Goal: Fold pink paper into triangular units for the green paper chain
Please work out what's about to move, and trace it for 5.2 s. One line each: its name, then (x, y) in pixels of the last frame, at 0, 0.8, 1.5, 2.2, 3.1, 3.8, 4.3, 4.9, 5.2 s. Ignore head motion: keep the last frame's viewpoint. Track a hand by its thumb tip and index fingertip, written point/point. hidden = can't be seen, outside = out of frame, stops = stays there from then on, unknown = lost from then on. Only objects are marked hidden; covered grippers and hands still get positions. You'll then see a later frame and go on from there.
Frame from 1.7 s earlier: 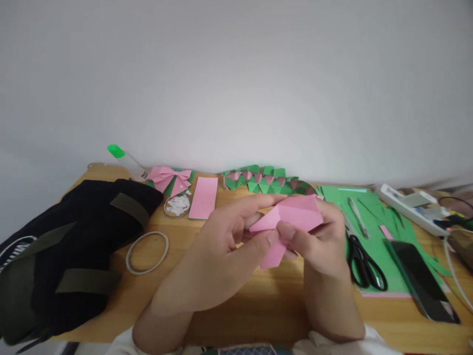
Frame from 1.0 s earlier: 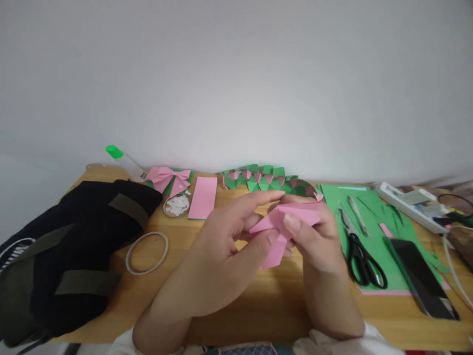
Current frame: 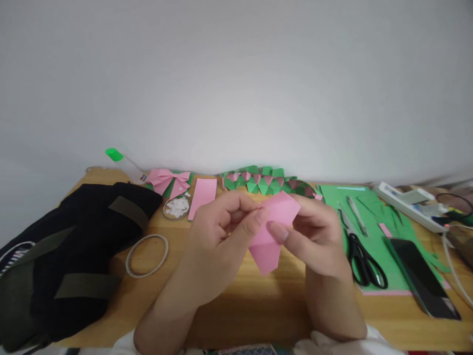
pink origami unit: (271, 229) (276, 211) (271, 196) (274, 213) (283, 209) (284, 205) (269, 199) (265, 197) (283, 201)
left hand: (268, 208)/(267, 226) (276, 213)/(270, 219) (273, 206)/(283, 210) (268, 204)/(275, 192) (264, 211)/(267, 202) (268, 203)/(277, 205) (266, 211)/(280, 201) (265, 205)/(264, 179) (274, 206)/(274, 201)
right hand: (270, 223)/(271, 238) (297, 191)/(296, 205) (276, 215)/(274, 190) (284, 220)/(282, 180) (301, 206)/(301, 195) (295, 203)/(308, 175) (283, 206)/(284, 199) (281, 208)/(271, 200) (283, 205)/(280, 204)

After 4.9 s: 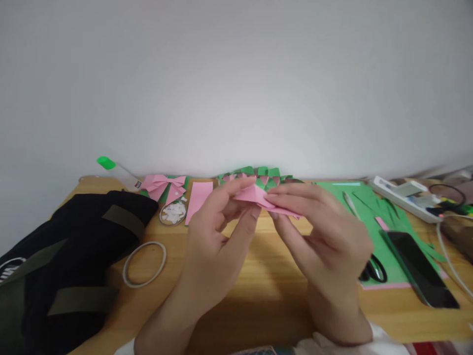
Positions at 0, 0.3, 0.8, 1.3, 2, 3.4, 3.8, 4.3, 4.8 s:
pink origami unit: (260, 198) (278, 201) (274, 204) (267, 204) (260, 222) (308, 217) stops
pink rectangular paper sheet: (199, 201) (199, 201) (199, 201) (199, 201) (199, 201) (199, 201) (199, 201) (199, 201) (221, 206)
left hand: (258, 207)/(256, 181) (267, 208)/(267, 203) (262, 203)/(263, 206) (263, 206)/(268, 202) (260, 219)/(259, 229) (166, 253)/(168, 253) (160, 271)/(161, 272) (198, 207)/(197, 196) (207, 193)/(209, 185)
right hand: (274, 210)/(263, 203) (276, 207)/(273, 206) (278, 204)/(276, 192) (272, 207)/(266, 205) (265, 224)/(262, 232) (304, 218)/(306, 228) (305, 223)/(308, 218) stops

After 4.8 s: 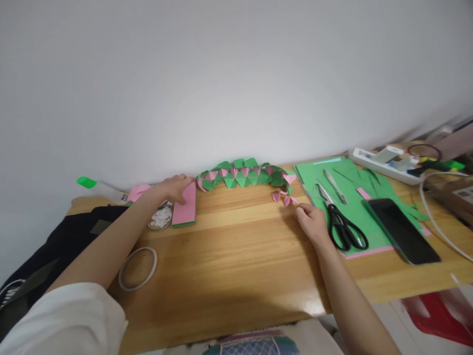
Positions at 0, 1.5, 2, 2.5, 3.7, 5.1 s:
pink rectangular paper sheet: (185, 203) hidden (211, 221) (235, 237) (260, 217) (257, 230)

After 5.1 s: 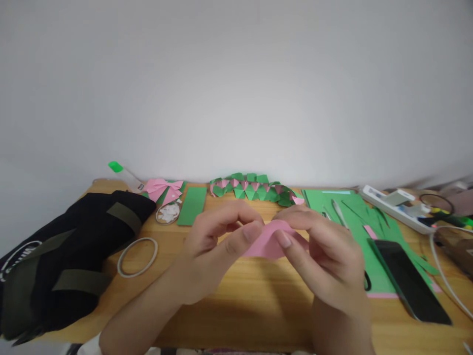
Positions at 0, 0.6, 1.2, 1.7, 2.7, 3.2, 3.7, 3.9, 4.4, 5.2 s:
pink rectangular paper sheet: (269, 240) (271, 243) (270, 241) (272, 240) (243, 255) (231, 218) (231, 176) (228, 184) (221, 197) (224, 192)
pink rectangular paper sheet: hidden hidden hidden hidden (216, 217) (201, 252) (205, 251) stops
left hand: (264, 223)/(268, 242) (265, 234)/(271, 245) (262, 225)/(269, 241) (266, 232)/(276, 238) (244, 233)/(233, 213) (223, 209)/(224, 201) unknown
right hand: (277, 236)/(274, 241) (276, 240)/(272, 241) (276, 240)/(272, 241) (278, 238)/(272, 238) (248, 234)/(240, 211) (243, 212)/(253, 221) (239, 183)/(244, 189) (242, 190)/(239, 187) (251, 191)/(253, 174) (243, 197)/(242, 193)

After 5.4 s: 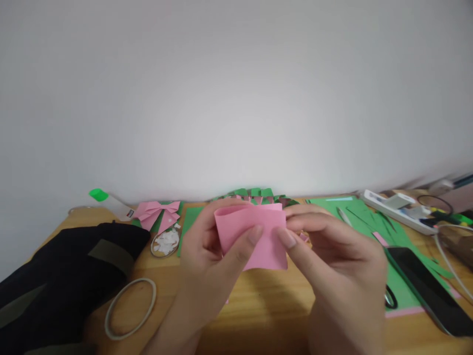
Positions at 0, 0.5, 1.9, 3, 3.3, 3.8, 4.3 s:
pink rectangular paper sheet: (253, 236) (257, 244) (260, 254) (258, 251) (258, 250) (258, 251) (256, 246)
left hand: (260, 220)/(248, 209) (263, 226)/(251, 217) (263, 236)/(253, 219) (259, 230)/(257, 217) (258, 229)/(255, 219) (259, 229)/(255, 220) (256, 224)/(254, 218)
right hand: (276, 231)/(281, 235) (286, 228)/(289, 222) (283, 239)/(281, 230) (289, 233)/(282, 214) (283, 238)/(280, 218) (282, 234)/(278, 223) (273, 225)/(278, 245)

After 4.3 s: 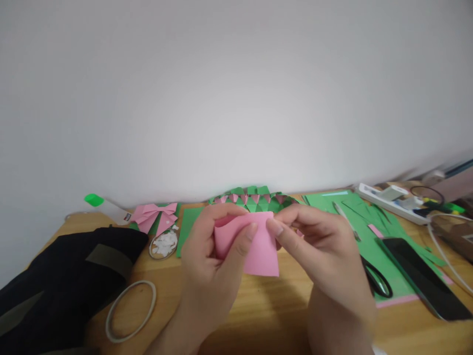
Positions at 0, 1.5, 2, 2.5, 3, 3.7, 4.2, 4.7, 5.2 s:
pink rectangular paper sheet: (249, 243) (254, 247) (258, 249) (266, 255) (279, 269) outside outside outside (261, 289)
left hand: (249, 221)/(246, 216) (244, 223)/(249, 224) (254, 228)/(248, 222) (236, 216)/(247, 211) (285, 251)/(259, 211) outside/(257, 343) outside (257, 353)/(253, 352) (256, 265)/(258, 277)
right hand: (265, 222)/(271, 241) (270, 228)/(279, 250) (273, 230)/(291, 253) (281, 230)/(301, 255) (297, 252)/(318, 278) outside outside outside (270, 291)/(282, 305)

